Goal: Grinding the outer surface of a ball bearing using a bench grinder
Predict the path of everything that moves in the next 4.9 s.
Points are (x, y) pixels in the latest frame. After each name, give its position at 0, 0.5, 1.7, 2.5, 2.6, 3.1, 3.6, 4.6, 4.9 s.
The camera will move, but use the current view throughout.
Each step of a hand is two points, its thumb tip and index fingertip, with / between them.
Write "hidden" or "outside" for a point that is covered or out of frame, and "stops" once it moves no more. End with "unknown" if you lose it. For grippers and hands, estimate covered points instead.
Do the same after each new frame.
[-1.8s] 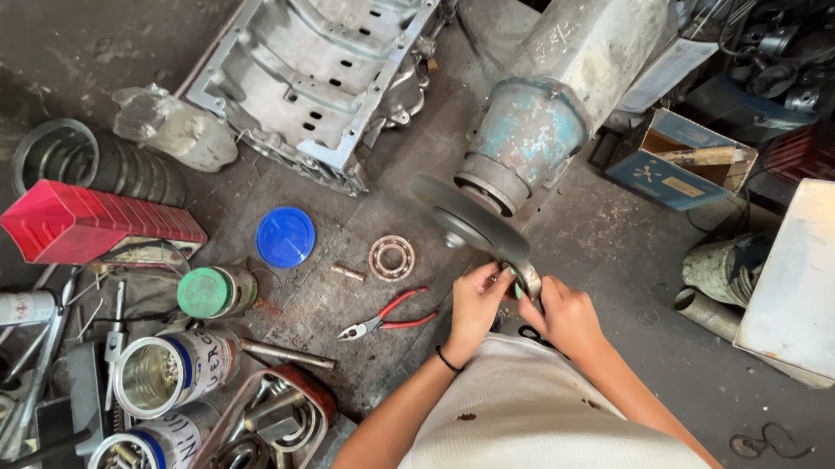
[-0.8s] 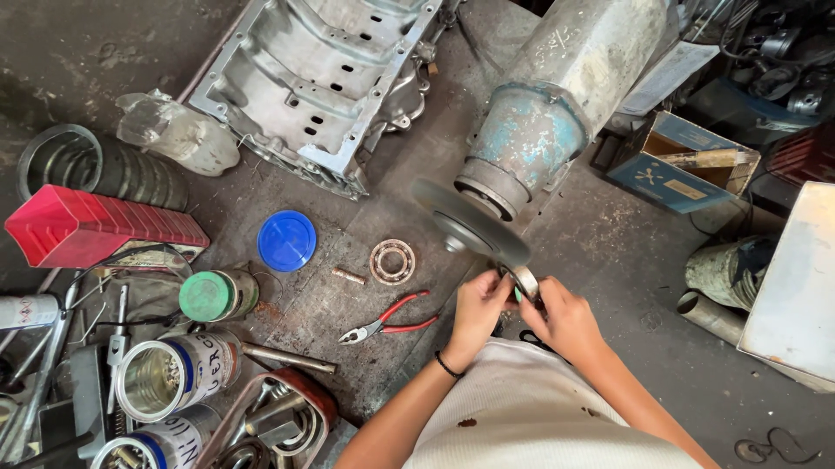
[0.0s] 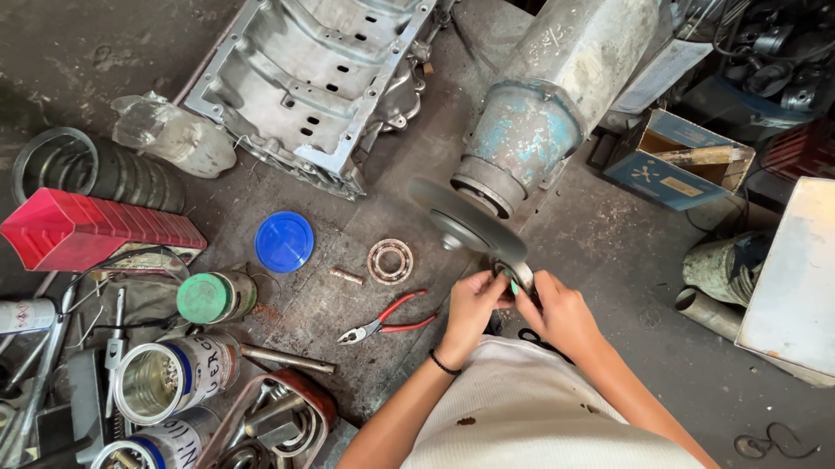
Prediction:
left hand: (511, 269)/(514, 283) (506, 271)/(512, 284) (501, 271)/(505, 266) (507, 274)/(509, 277) (506, 275)/(509, 278) (510, 274)/(512, 276) (505, 272)/(508, 275) (505, 272)/(512, 274) (500, 280)/(504, 287)

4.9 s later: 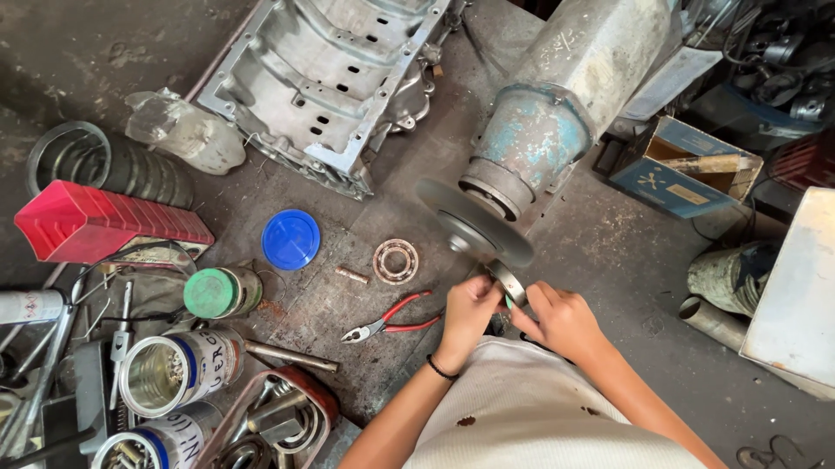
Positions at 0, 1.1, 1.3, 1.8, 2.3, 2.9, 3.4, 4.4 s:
steel ball bearing: (506, 283) (524, 280) stops
left hand: (505, 282)/(509, 289) (514, 272)/(514, 269) (515, 272)/(515, 271) (512, 274)/(516, 280) stops
right hand: (511, 307)/(539, 312) (522, 299)/(542, 297) (521, 298)/(544, 298) (518, 298)/(542, 298) (517, 303)/(541, 298) (517, 299)/(539, 292) (516, 298)/(538, 292) (520, 302)/(544, 306)

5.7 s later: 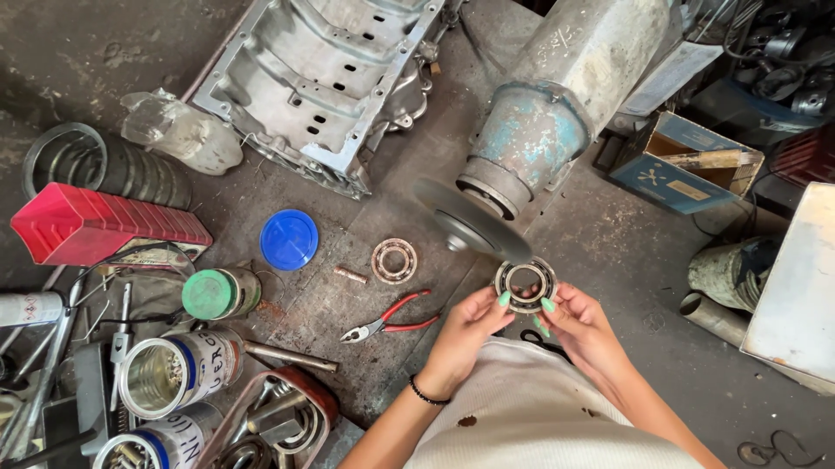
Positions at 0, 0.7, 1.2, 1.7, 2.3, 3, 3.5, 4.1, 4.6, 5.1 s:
steel ball bearing: (524, 283) (526, 281) (515, 282) (520, 289) (514, 279) (522, 294) (511, 277) (496, 285) (495, 286) (510, 324)
left hand: (509, 296)/(511, 284) (506, 295)/(522, 287) (495, 298)/(512, 293) (502, 293)/(514, 286) (500, 279)/(511, 274) (502, 304)/(512, 290) (492, 280)/(506, 277) (477, 295)/(483, 298) (479, 295)/(490, 291) (490, 317)/(499, 301)
right hand: (547, 304)/(538, 293) (539, 306)/(535, 287) (525, 304)/(520, 286) (541, 308)/(531, 293) (522, 286)/(517, 270) (546, 308)/(533, 305) (513, 305)/(509, 276) (504, 314)/(497, 290) (501, 308)/(496, 288) (550, 305)/(519, 314)

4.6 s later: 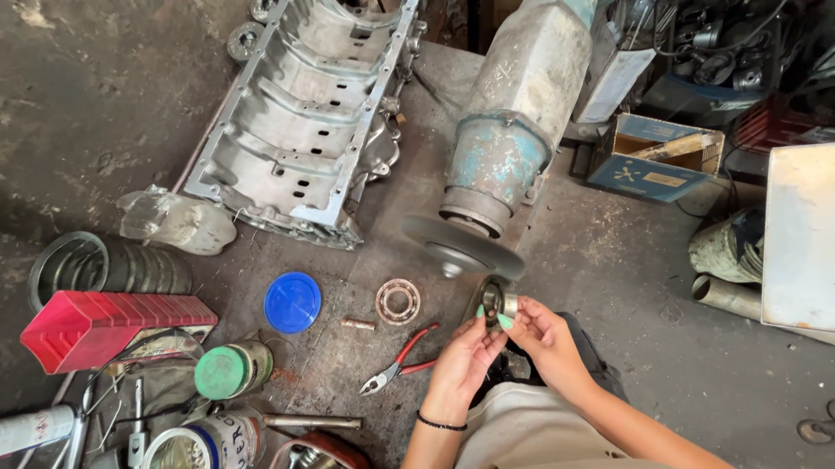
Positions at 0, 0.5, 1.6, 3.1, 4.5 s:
steel ball bearing: (497, 304) (520, 338) (529, 292) (512, 299) (531, 293)
left hand: (484, 317)/(494, 310) (498, 335)/(505, 317) (524, 313)/(528, 298) (508, 328)/(518, 314) (527, 317)/(525, 293)
right hand: (506, 323)/(498, 305) (554, 311)/(527, 327) (537, 315)/(531, 305) (520, 327)/(510, 310) (552, 313)/(540, 302)

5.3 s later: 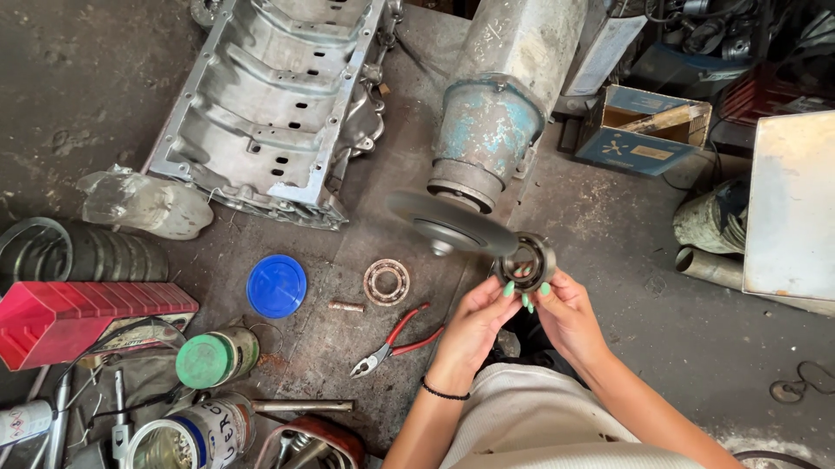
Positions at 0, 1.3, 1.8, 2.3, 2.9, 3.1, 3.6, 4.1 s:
steel ball bearing: (524, 262) (529, 301) (521, 298) (522, 321) (512, 285) (511, 274) (483, 274) (409, 334)
left hand: (517, 286)/(521, 262) (519, 319)/(517, 292) (506, 312)/(510, 280) (502, 333)/(511, 316) (496, 290)/(501, 274) (497, 280)/(504, 270) (474, 283)/(479, 274) (382, 368)/(367, 349)
right hand: (538, 284)/(526, 269) (550, 325)/(525, 316) (533, 309)/(531, 297) (563, 342)/(547, 331) (538, 296)/(529, 282) (534, 285)/(521, 274) (504, 280)/(496, 282) (426, 335)/(418, 308)

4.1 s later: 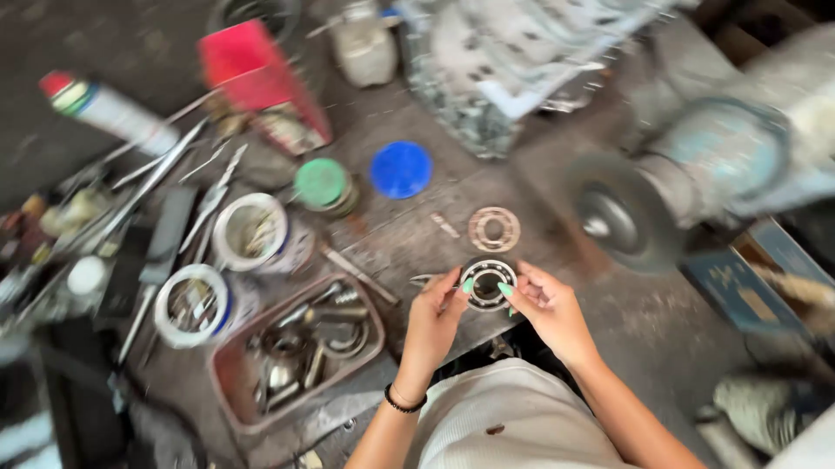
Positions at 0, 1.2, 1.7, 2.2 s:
steel ball bearing: (488, 284) (251, 374) (233, 371) (233, 371)
left hand: (465, 290)/(459, 268) (223, 398)/(219, 394) (201, 383)/(180, 384) (420, 287)/(413, 264)

